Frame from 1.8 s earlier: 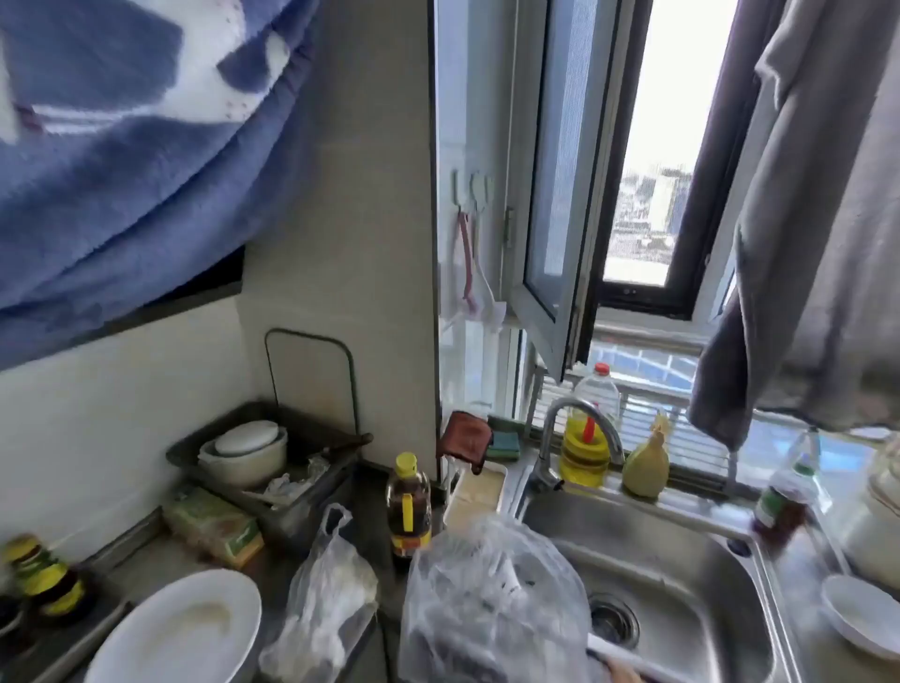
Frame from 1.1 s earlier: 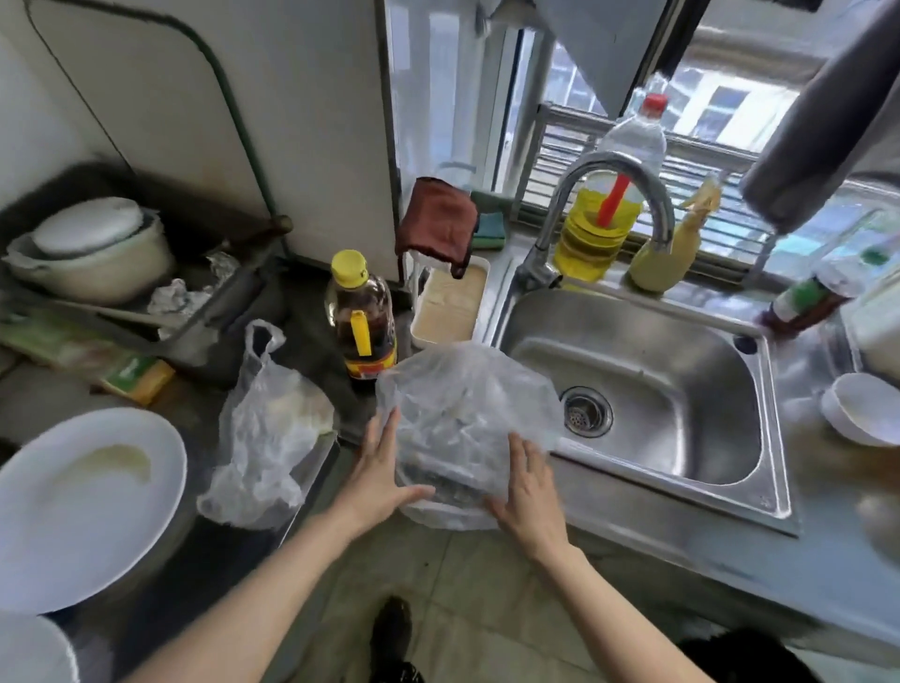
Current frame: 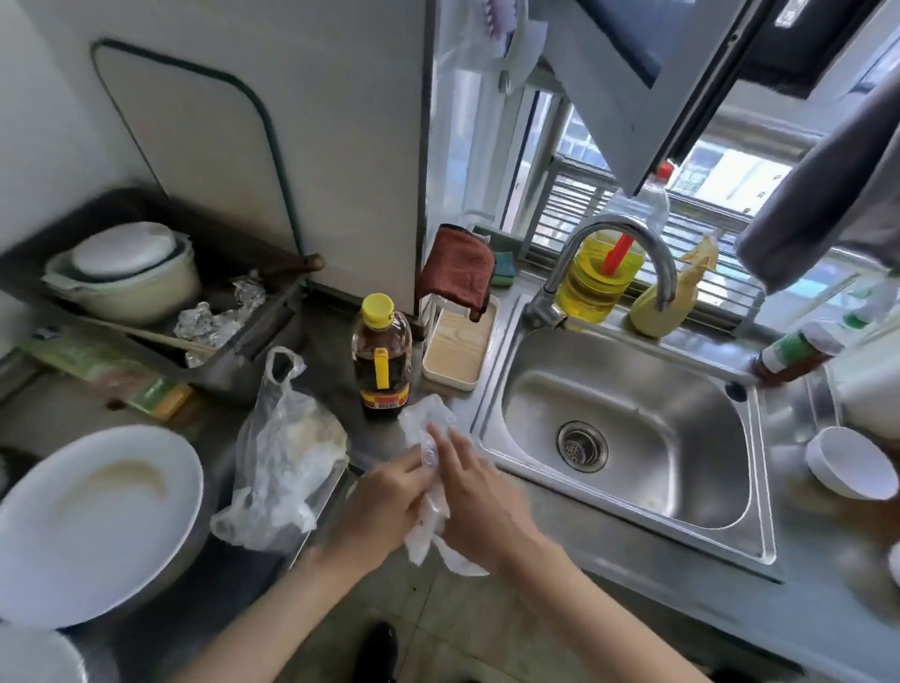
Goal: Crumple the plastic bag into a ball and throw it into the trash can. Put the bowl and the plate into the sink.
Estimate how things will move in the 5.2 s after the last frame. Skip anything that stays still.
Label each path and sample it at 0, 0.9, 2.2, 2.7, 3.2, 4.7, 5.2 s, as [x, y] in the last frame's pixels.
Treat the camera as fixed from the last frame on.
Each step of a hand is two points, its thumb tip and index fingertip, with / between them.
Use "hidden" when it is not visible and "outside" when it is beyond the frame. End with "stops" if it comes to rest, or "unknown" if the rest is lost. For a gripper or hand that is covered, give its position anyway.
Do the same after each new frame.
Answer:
large clear plastic bag: [433, 479] [378, 468] outside outside outside hidden hidden
small white plastic bag with handles: [281, 462] [304, 440] hidden hidden hidden hidden hidden
small white bowl: [894, 563] [894, 563] [894, 563] [894, 563] [894, 563] [894, 563] outside
left hand: [430, 496]/[451, 468] [311, 467]/[303, 422] outside outside outside outside [837, 476]/[800, 458]
right hand: [427, 514]/[428, 420] [420, 487]/[404, 462] outside outside outside outside outside

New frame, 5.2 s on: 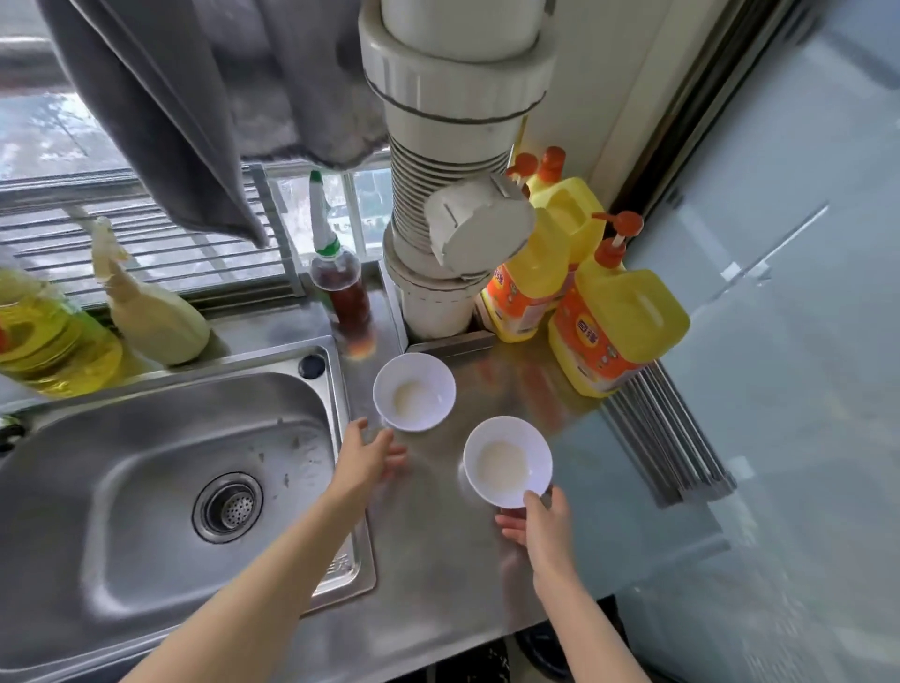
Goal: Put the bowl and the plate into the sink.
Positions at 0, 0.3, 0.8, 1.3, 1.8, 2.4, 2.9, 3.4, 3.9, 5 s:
small white bowl: [413, 391] [414, 393] [267, 438] [220, 488] [274, 439] hidden hidden hidden hidden hidden
small white bowl: [506, 460] [505, 447] [396, 423] [274, 457] [295, 460] [280, 445] stops
left hand: [390, 428]/[371, 418] [398, 422]/[388, 413] [253, 482]/[250, 469] [194, 518]/[194, 494] [253, 465]/[258, 455] [177, 545]/[184, 533] [87, 586]/[92, 576] outside outside outside
right hand: [528, 496]/[530, 482] [532, 474]/[535, 454] [431, 442]/[426, 425] [296, 483]/[298, 468] [313, 482]/[324, 469] [296, 464]/[332, 448] [210, 526]/[211, 524] outside outside outside

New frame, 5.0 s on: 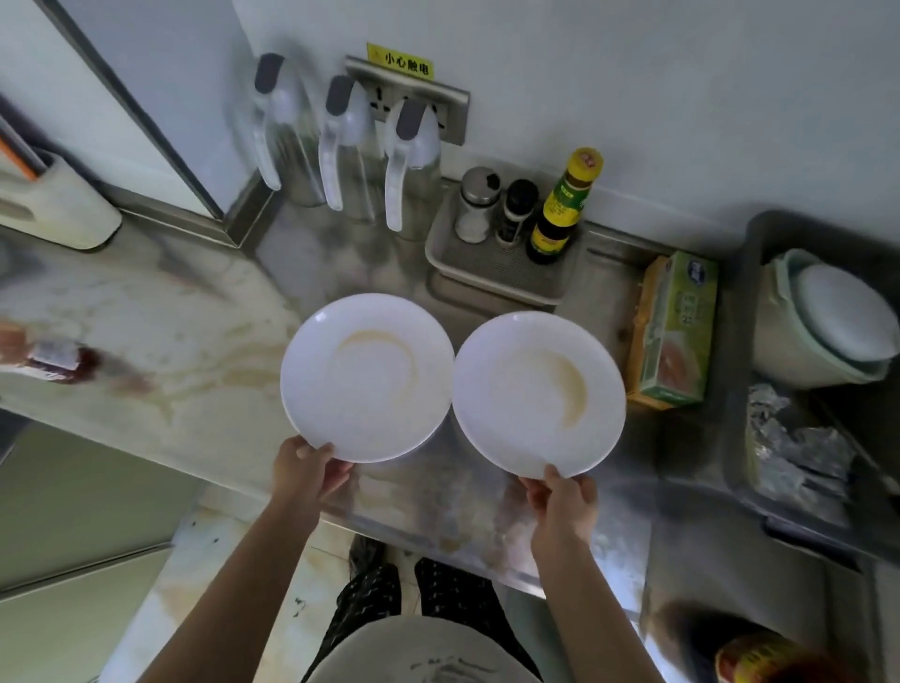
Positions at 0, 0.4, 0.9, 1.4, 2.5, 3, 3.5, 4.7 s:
white plate with a brown smear: [539, 394] [425, 394] [363, 398] [364, 418] outside outside outside hidden
white plate with a faint stain: [367, 377] [321, 400] hidden hidden hidden hidden hidden hidden
left hand: [331, 446]/[321, 436] [307, 444]/[306, 431] [309, 442]/[295, 431] [299, 460]/[293, 436] outside outside outside outside
right hand: [543, 470]/[557, 459] [478, 459]/[480, 443] [422, 445]/[435, 447] [425, 474]/[435, 448] outside outside outside outside

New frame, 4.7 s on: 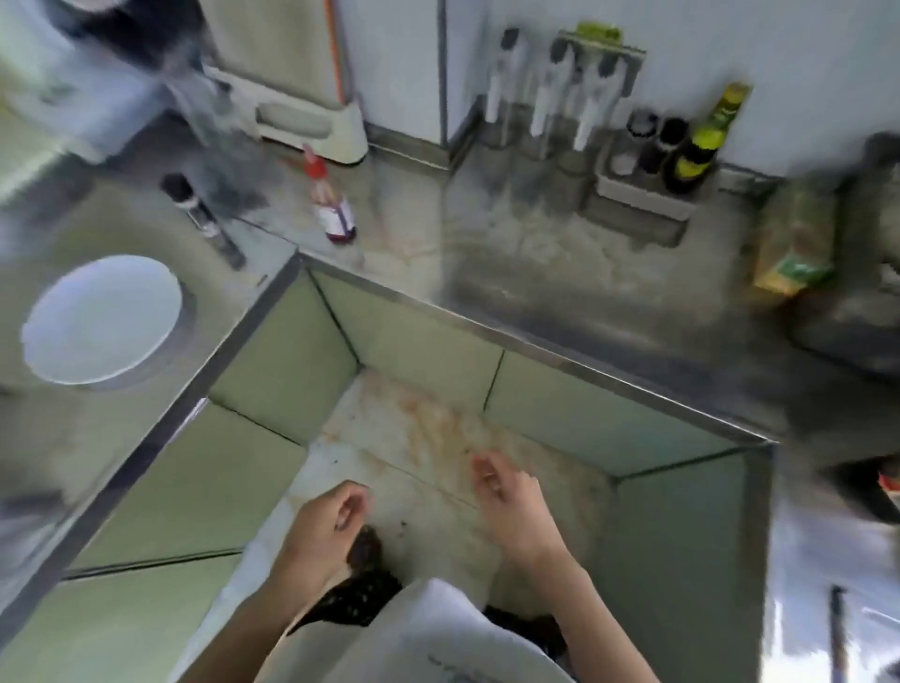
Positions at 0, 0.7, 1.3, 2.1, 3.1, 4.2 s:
white plate with a thin curved stain: [103, 318] [103, 318] [105, 316] [253, 285] [812, 654] outside
left hand: [367, 510]/[380, 504] [92, 392]/[92, 382] [61, 399]/[57, 384] [193, 321]/[189, 291] [723, 573]/[749, 540] outside/[880, 635]
right hand: [475, 474]/[466, 468] [213, 326]/[210, 332] [175, 305]/[174, 300] [311, 344]/[313, 331] outside outside

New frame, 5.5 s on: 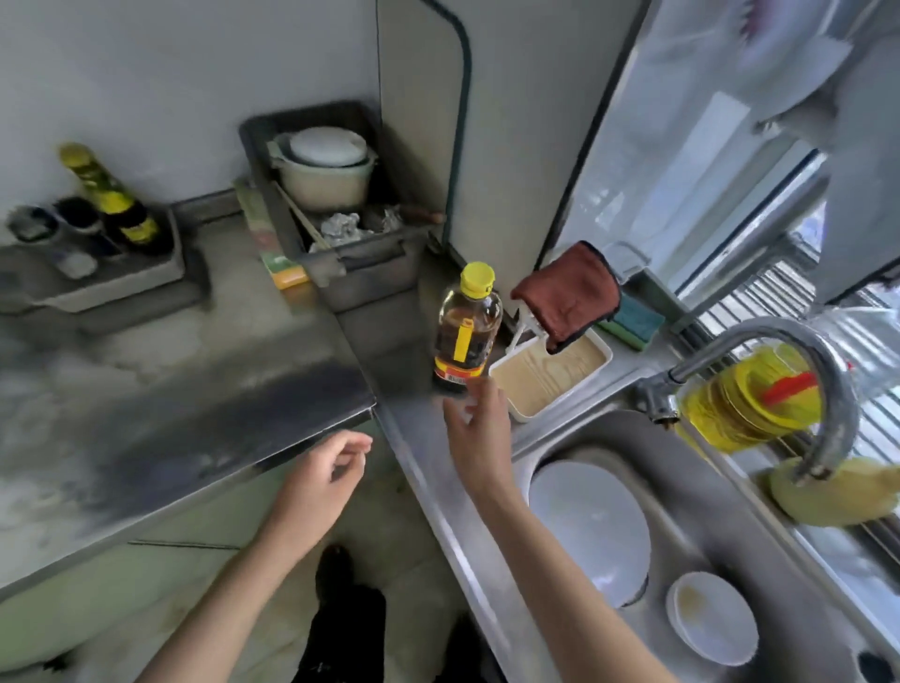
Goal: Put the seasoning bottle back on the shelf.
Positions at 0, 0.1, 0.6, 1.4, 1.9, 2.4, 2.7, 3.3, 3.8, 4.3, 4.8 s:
large soy sauce bottle with yellow cap and handle: [467, 330] [467, 330] [414, 309] [189, 265] [184, 212] [167, 174] [173, 178] [178, 176] [143, 177] stops
left hand: [363, 456]/[379, 449] [341, 443]/[354, 435] [276, 392]/[281, 385] [197, 296]/[178, 257] [198, 239]/[180, 218] [172, 260]/[179, 253] [174, 261]/[179, 254] [141, 276]/[153, 274] [37, 306]/[49, 319] outside outside
right hand: [449, 400]/[461, 382] [436, 366]/[460, 356] [420, 312]/[432, 309] [213, 257]/[204, 217] [162, 235]/[187, 163] [148, 180]/[175, 116] [157, 195]/[205, 139] [194, 228]/[213, 178] [156, 272]/[154, 261] outside outside

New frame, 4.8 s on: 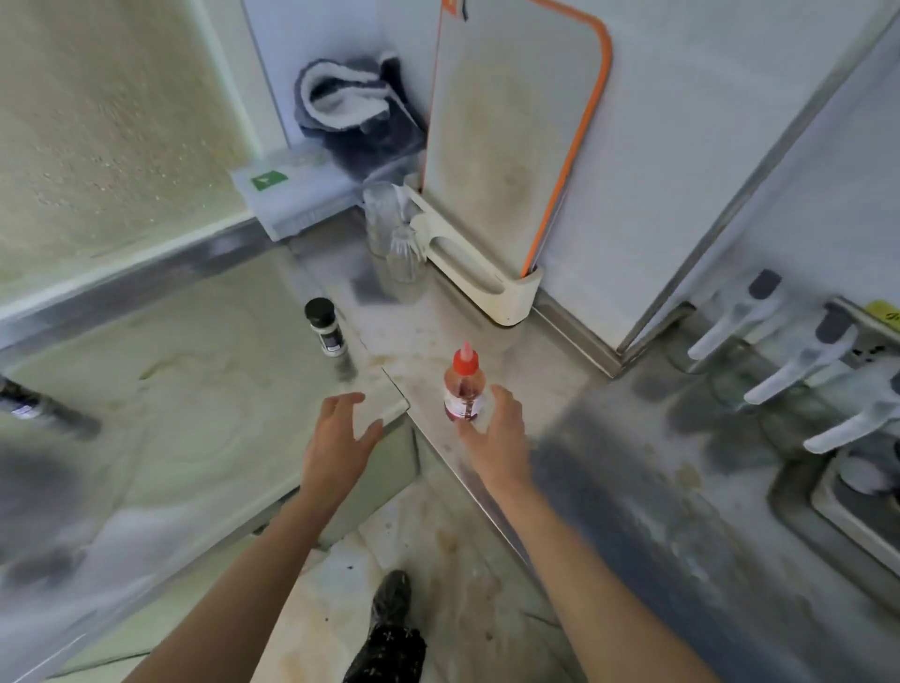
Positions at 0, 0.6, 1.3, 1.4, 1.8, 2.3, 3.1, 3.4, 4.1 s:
sauce bottle with red nozzle cap: [464, 386] [480, 384] [738, 506] [788, 528] outside outside outside outside outside
small spice shaker with black cap: [325, 327] [335, 322] [658, 418] [720, 439] outside outside outside outside outside
left hand: [377, 420]/[362, 398] [350, 318]/[333, 312] [667, 427]/[668, 409] [732, 455]/[724, 432] outside outside outside outside [823, 537]/[813, 512]
right hand: [457, 420]/[484, 392] [467, 369]/[502, 366] [731, 495]/[773, 494] [784, 519]/[829, 518] outside outside outside outside outside

